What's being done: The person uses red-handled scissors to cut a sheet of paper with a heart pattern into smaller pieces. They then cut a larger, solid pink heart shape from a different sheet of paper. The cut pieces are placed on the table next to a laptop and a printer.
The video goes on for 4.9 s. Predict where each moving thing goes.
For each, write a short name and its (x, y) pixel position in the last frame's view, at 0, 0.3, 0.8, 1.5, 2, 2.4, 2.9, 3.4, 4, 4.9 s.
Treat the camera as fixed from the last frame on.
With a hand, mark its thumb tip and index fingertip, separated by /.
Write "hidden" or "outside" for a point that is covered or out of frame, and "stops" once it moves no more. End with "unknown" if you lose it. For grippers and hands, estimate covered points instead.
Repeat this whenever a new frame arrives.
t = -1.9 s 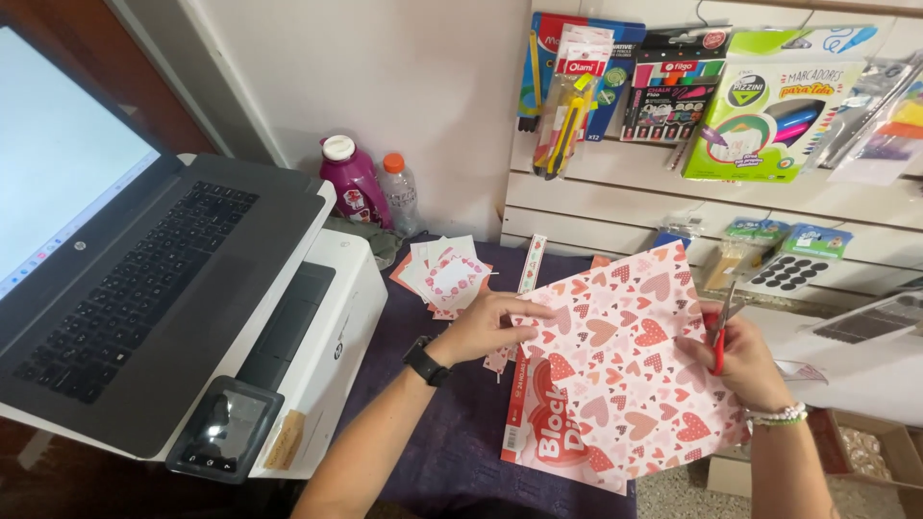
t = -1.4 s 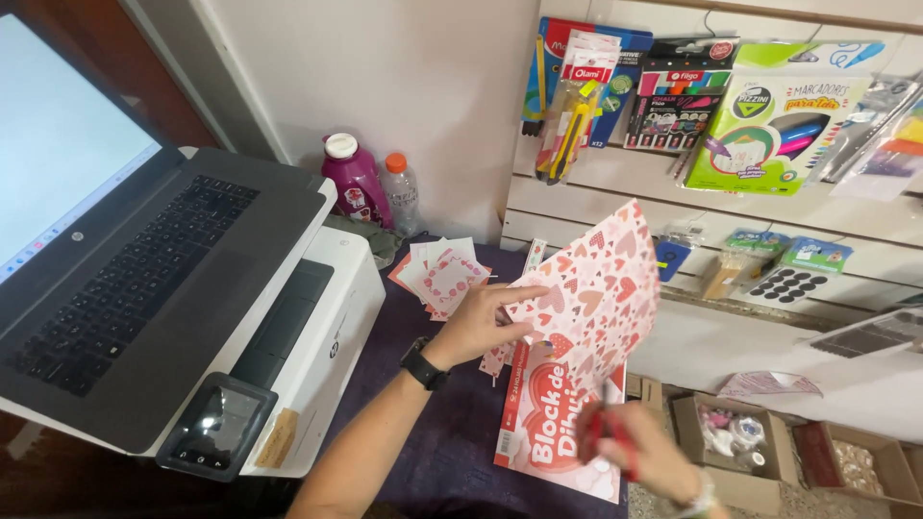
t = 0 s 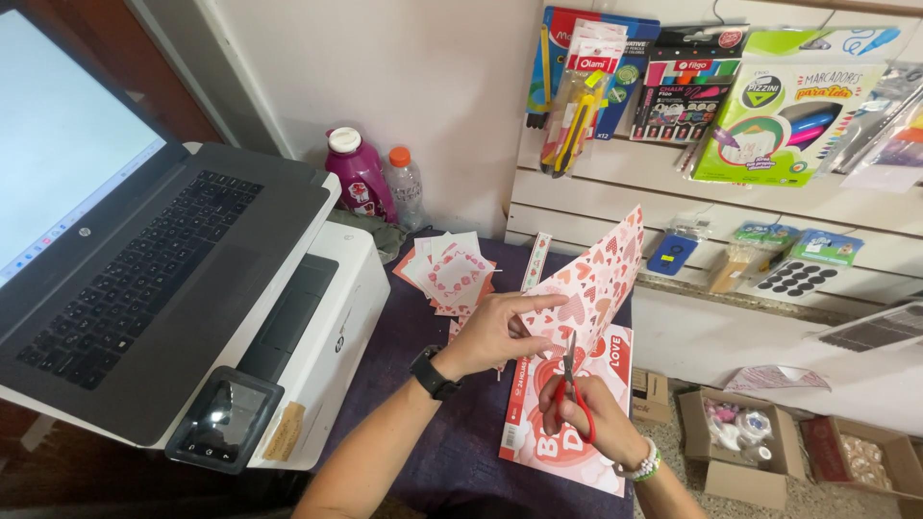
large pink heart-patterned paper sheet: (591, 288) (595, 292) (585, 289) (620, 339) (613, 334) (615, 324) (608, 292) (617, 316) (609, 331) (592, 298)
red-handled scissors: (570, 383) (570, 381) (570, 378) (567, 404) (566, 398) (564, 387) (571, 375) (575, 378) (577, 382) (574, 372)
left hand: (550, 343)/(568, 301) (553, 343)/(568, 299) (553, 341)/(565, 295) (531, 379)/(568, 346) (540, 368)/(569, 336) (547, 365)/(571, 326) (566, 352)/(583, 298) (553, 360)/(579, 298) (545, 375)/(581, 314) (565, 341)/(578, 284)
right hand: (562, 402)/(545, 415) (560, 401)/(546, 415) (551, 394)/(552, 416) (569, 435)/(584, 464) (559, 428)/(578, 443) (549, 415)/(572, 432) (541, 382)/(548, 415) (554, 400)/(574, 426) (555, 408)/(591, 432) (545, 377)/(557, 417)

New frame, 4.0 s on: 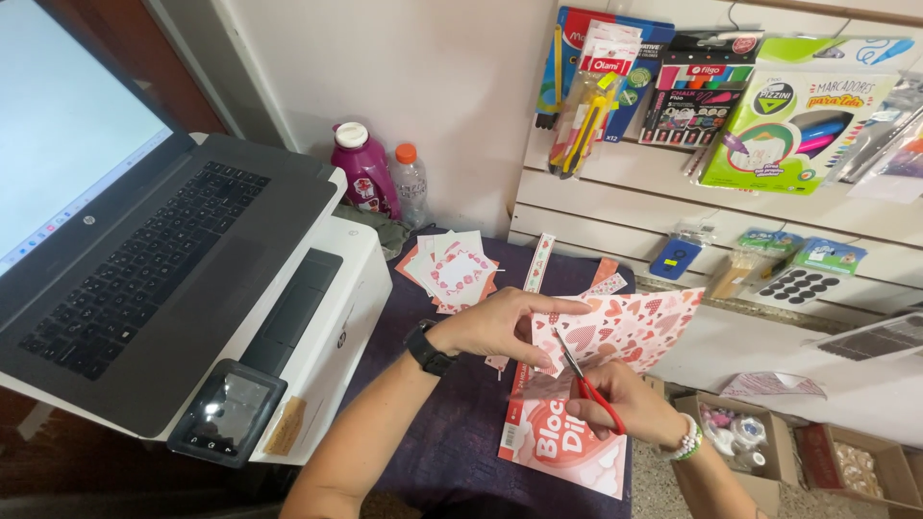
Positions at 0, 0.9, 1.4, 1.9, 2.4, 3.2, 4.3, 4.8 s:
large pink heart-patterned paper sheet: (617, 330) (601, 297) (642, 338) (620, 338) (579, 342) (578, 314) (562, 240) (547, 241)
red-handled scissors: (583, 381) (580, 370) (581, 375) (584, 379) (573, 371) (572, 377) (615, 328) (531, 361)
small heart-patterned paper cutout: hidden hidden hidden hidden hidden hidden (551, 295) (483, 364)
left hand: (552, 372)/(589, 313) (573, 339)/(587, 283) (555, 362)/(593, 316) (553, 367)/(594, 321) (564, 320)/(544, 333) (558, 330)/(549, 316) (544, 295)/(561, 240) (549, 247)/(558, 223)
right hand: (560, 405)/(596, 430) (550, 374)/(562, 414) (561, 403)/(590, 429) (562, 403)/(599, 424) (550, 391)/(576, 415) (542, 383)/(550, 403) (568, 329)/(578, 326) (508, 375)/(514, 364)

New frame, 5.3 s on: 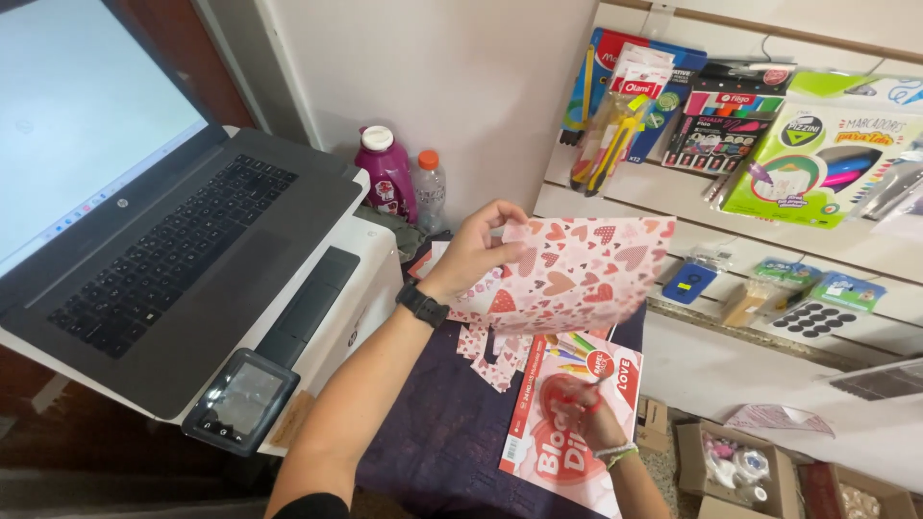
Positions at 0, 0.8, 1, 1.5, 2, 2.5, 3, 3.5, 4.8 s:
large pink heart-patterned paper sheet: (560, 274) (565, 289) (571, 303) (602, 313) (547, 244) (560, 244) (564, 251) (564, 254) (616, 245)
red-handled scissors: (584, 395) (645, 356) (649, 350) (709, 342) (589, 415) (567, 404) (571, 401) (576, 397) (597, 398)
left hand: (529, 248)/(526, 227) (531, 252)/(540, 240) (533, 248)/(539, 229) (548, 355)/(572, 327) (520, 300)/(526, 265) (538, 322)/(542, 287) (541, 323)/(544, 291) (543, 323)/(544, 290) (563, 324)/(581, 298)
right hand: (586, 377)/(577, 377) (601, 355)/(623, 325) (602, 349)/(633, 320) (658, 331)/(686, 308) (581, 427)/(563, 430) (556, 428)/(532, 423) (556, 427)/(550, 441) (565, 420)/(545, 429) (584, 432)/(601, 430)

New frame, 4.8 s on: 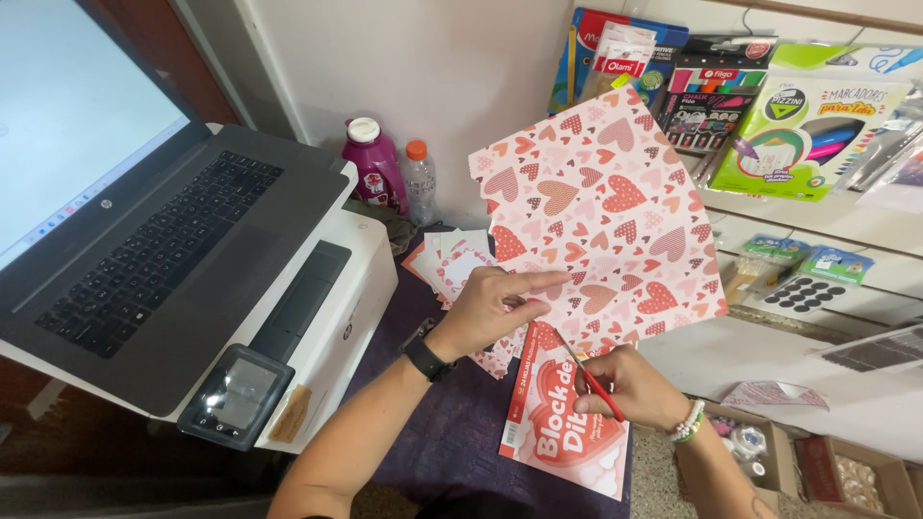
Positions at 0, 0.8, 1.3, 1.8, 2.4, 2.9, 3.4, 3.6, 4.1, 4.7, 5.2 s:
large pink heart-patterned paper sheet: (598, 223) (585, 206) (584, 200) (597, 206) (604, 255) (601, 220) (605, 254) (608, 248) (619, 236) (626, 246) (620, 248)
red-handled scissors: (587, 376) (575, 364) (572, 360) (579, 366) (595, 358) (590, 351) (589, 351) (591, 351) stops
left hand: (549, 305)/(565, 277) (553, 301)/(567, 272) (554, 301)/(567, 273) (549, 303)/(569, 276) (551, 313)/(582, 275) (563, 320)/(585, 276) (560, 318)/(588, 278) (561, 321)/(594, 281) (572, 327)/(595, 280) (568, 327)/(599, 281) (570, 332)/(597, 272)
right hand: (574, 410)/(592, 407) (555, 384)/(574, 400) (554, 376)/(567, 404) (557, 382)/(581, 408) (578, 377)/(576, 400) (573, 366)/(567, 368) (576, 369)/(579, 395) (586, 374)/(584, 395) (591, 381)/(590, 389) (594, 382)/(598, 391) (588, 388)/(603, 384)

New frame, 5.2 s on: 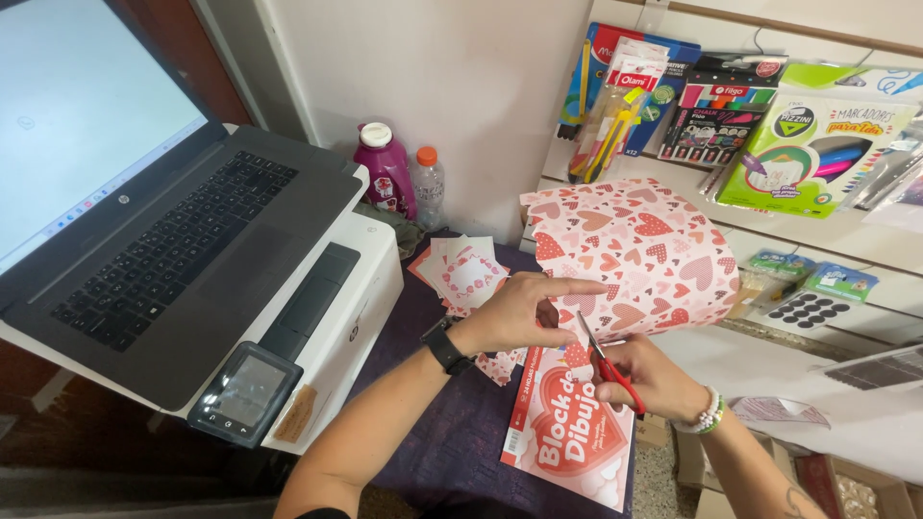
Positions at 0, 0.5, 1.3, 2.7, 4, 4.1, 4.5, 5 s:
large pink heart-patterned paper sheet: (629, 257) (630, 249) (632, 259) (642, 265) (656, 288) (656, 289) (651, 291) (583, 224)
red-handled scissors: (603, 362) (600, 361) (592, 355) (597, 366) (594, 374) (594, 374) (591, 372) (613, 326)
left hand: (578, 338)/(606, 279) (580, 341)/(609, 282) (582, 340)/(608, 294) (571, 340)/(604, 280) (552, 372)/(600, 331) (551, 374)/(599, 333) (553, 374)/(601, 333) (549, 292)/(568, 233)
right hand: (593, 395)/(608, 392) (584, 395)/(604, 388) (577, 373)/(584, 395) (576, 393)/(597, 391) (575, 413)/(610, 396) (571, 414)/(607, 397) (572, 408)/(603, 394) (576, 346)/(589, 337)

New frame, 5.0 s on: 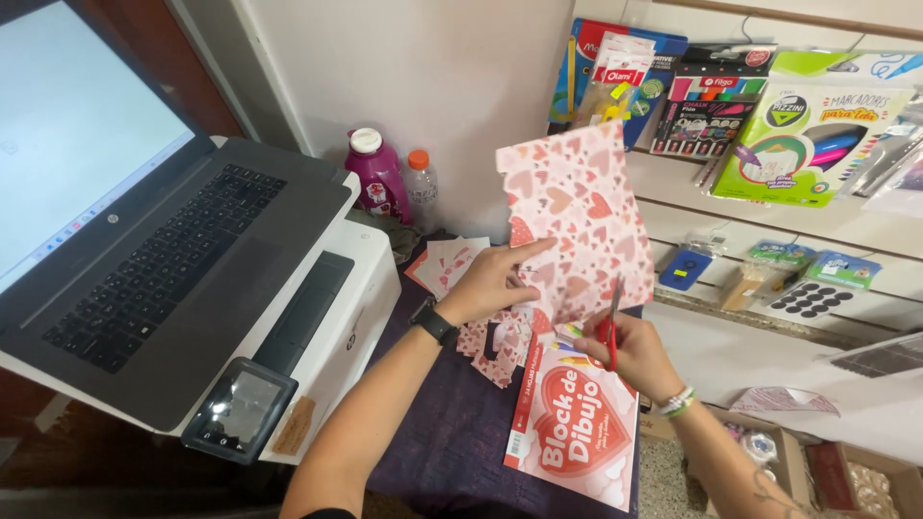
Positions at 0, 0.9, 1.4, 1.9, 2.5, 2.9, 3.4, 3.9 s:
large pink heart-patterned paper sheet: (574, 223) (439, 203) (448, 225) (528, 270) (552, 268) (563, 256) (518, 258) (539, 265)
red-handled scissors: (610, 326) (554, 333) (561, 344) (624, 290) (652, 296) (658, 293) (593, 356) (541, 379)
small paper cutout with red heart: (562, 326) (513, 322) (516, 342) stops
left hand: (542, 295)/(559, 234) (424, 239)/(425, 214) (421, 251)/(419, 219) (492, 296)/(492, 237) (500, 291)/(512, 267) (515, 330)/(537, 301) (497, 298)/(512, 264) (517, 326)/(532, 269)
right hand: (573, 347)/(587, 337) (527, 337)/(535, 333) (544, 335)/(544, 337) (579, 301)/(596, 274) (605, 298)/(630, 276) (611, 289)/(638, 267) (573, 361)/(565, 364) (525, 406)/(527, 406)

